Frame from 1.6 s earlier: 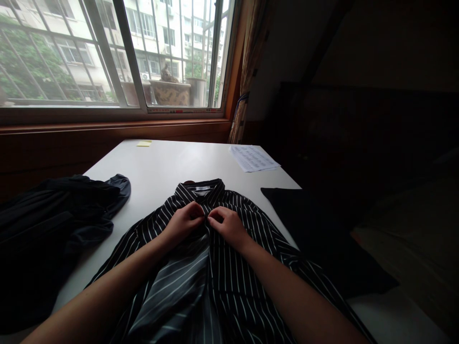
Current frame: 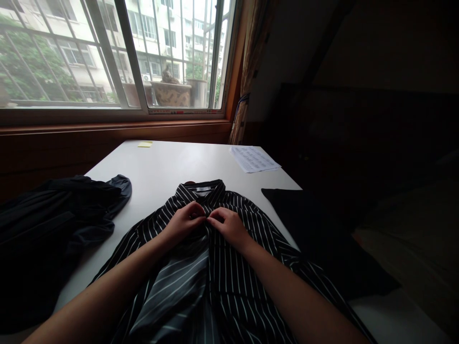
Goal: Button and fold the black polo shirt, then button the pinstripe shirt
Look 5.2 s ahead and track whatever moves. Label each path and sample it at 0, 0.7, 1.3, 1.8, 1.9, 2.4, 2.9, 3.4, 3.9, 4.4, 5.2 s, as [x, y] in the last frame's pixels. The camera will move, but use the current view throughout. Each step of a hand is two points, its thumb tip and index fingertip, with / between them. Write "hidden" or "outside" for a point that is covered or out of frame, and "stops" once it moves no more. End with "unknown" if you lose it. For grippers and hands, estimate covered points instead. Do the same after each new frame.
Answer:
black pinstripe shirt: [214, 258] [214, 258] [214, 257] [213, 254] [213, 254] [213, 251] [213, 247] [212, 242] stops
left hand: [205, 219]/[204, 215] [205, 219]/[205, 214] [204, 218]/[206, 213] [191, 207]/[196, 202] [191, 208]/[198, 201] [193, 211]/[200, 201] [194, 211]/[201, 199] [195, 209]/[202, 200] [192, 209]/[200, 201] [195, 208]/[202, 201] [198, 187]/[199, 187]

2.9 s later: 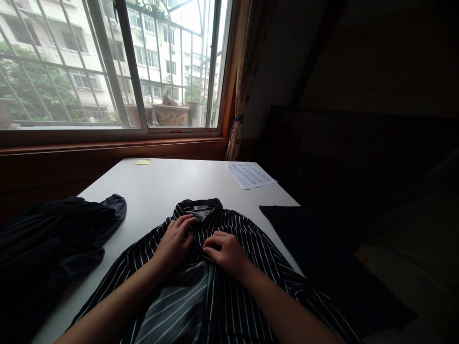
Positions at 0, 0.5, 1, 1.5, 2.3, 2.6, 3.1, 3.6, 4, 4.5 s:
black pinstripe shirt: [211, 274] [209, 269] [209, 265] [209, 265] [209, 265] [210, 263] [210, 265] [207, 276] stops
left hand: [190, 233]/[198, 219] [192, 231]/[199, 220] [189, 230]/[197, 221] [191, 229]/[199, 222] [195, 207]/[196, 207] [196, 204]/[197, 205] [192, 217]/[194, 212] unknown
right hand: [205, 249]/[204, 250] [204, 249]/[203, 249] [205, 248]/[203, 250] [205, 249]/[204, 250] [206, 245]/[200, 241] [207, 254]/[200, 246] [213, 261]/[206, 253] [212, 261]/[208, 258] stops

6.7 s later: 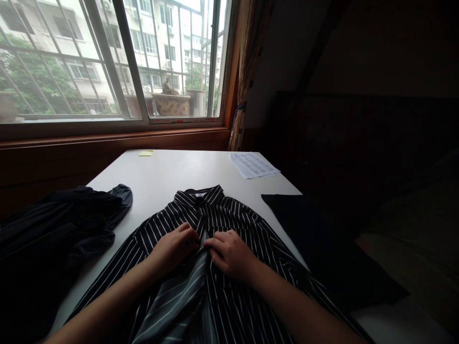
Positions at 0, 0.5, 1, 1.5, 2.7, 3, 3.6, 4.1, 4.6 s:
right hand: [211, 252]/[205, 246] [214, 242]/[214, 241] [213, 237]/[213, 228] [205, 240]/[204, 234] [206, 242]/[203, 239] [208, 238]/[206, 235] [206, 242]/[204, 238] stops

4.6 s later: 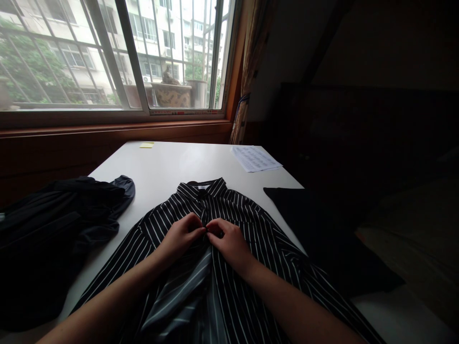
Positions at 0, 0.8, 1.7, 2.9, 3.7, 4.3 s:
right hand: [210, 234]/[206, 229] [211, 234]/[209, 228] [213, 228]/[214, 225] stops

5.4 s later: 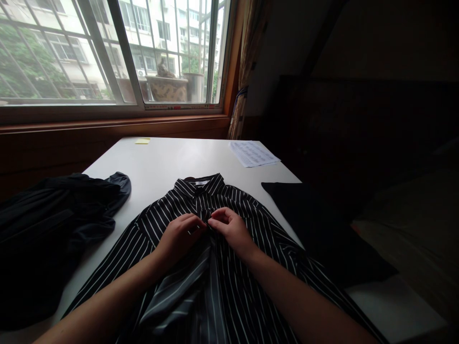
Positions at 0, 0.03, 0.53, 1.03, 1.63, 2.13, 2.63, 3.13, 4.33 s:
right hand: [210, 221]/[212, 217] [210, 221]/[212, 218] [213, 218]/[213, 217] [209, 222]/[210, 220] [209, 221]/[206, 223] [210, 222]/[206, 223] [209, 227]/[208, 224] [209, 227]/[209, 227] [209, 226]/[206, 224]

